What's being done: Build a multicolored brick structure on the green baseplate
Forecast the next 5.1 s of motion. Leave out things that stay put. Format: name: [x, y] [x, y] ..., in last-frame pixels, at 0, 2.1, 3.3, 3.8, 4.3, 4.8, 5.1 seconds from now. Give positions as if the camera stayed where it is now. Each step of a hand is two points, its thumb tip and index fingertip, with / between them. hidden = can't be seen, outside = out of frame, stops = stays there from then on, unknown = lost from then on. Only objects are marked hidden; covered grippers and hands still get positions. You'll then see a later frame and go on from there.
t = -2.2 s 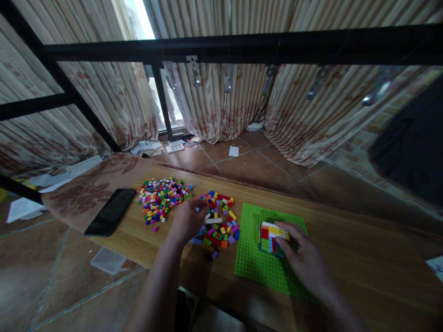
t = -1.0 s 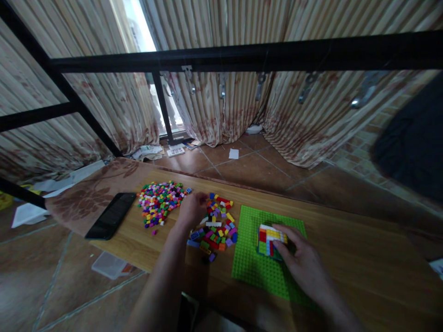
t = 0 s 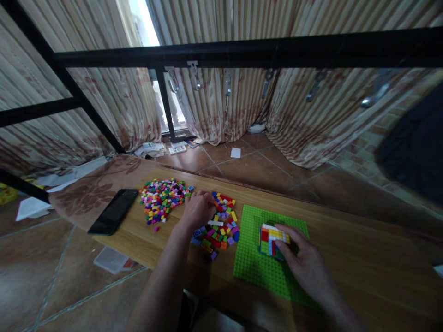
right hand: [278, 239]/[273, 228] [273, 223]/[263, 220] [217, 224]/[211, 222] [208, 214]/[206, 209] [201, 213]/[197, 204] [220, 217]/[221, 209] [234, 211]/[233, 208]

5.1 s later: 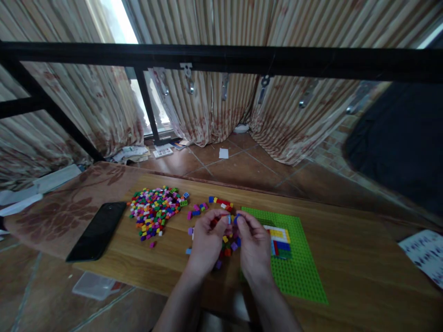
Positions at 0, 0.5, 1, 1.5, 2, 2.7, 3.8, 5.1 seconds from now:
left hand: [231, 218]/[230, 214] [235, 220]/[236, 217] [237, 219]/[235, 215] [231, 214]/[234, 215] [234, 215]/[233, 221] [231, 216]/[234, 219] [205, 217]/[211, 213] [184, 218]/[192, 214]
right hand: [237, 218]/[235, 214] [231, 217]/[228, 219] [237, 217]/[233, 221] [237, 216]/[236, 214] [234, 219]/[232, 218] [237, 218]/[232, 217] [231, 217]/[226, 211] [216, 203]/[204, 202]

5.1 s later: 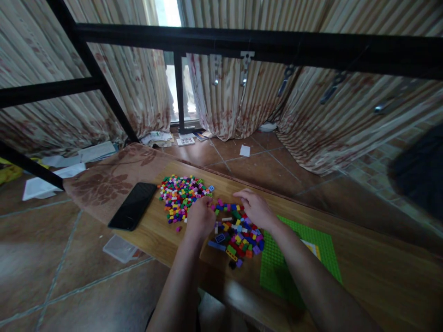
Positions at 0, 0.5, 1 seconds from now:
left hand: [208, 209]/[216, 206] [215, 215]/[225, 213] [217, 211]/[224, 209]
right hand: [241, 200]/[228, 198] [234, 211]/[224, 207] [228, 215]/[225, 211]

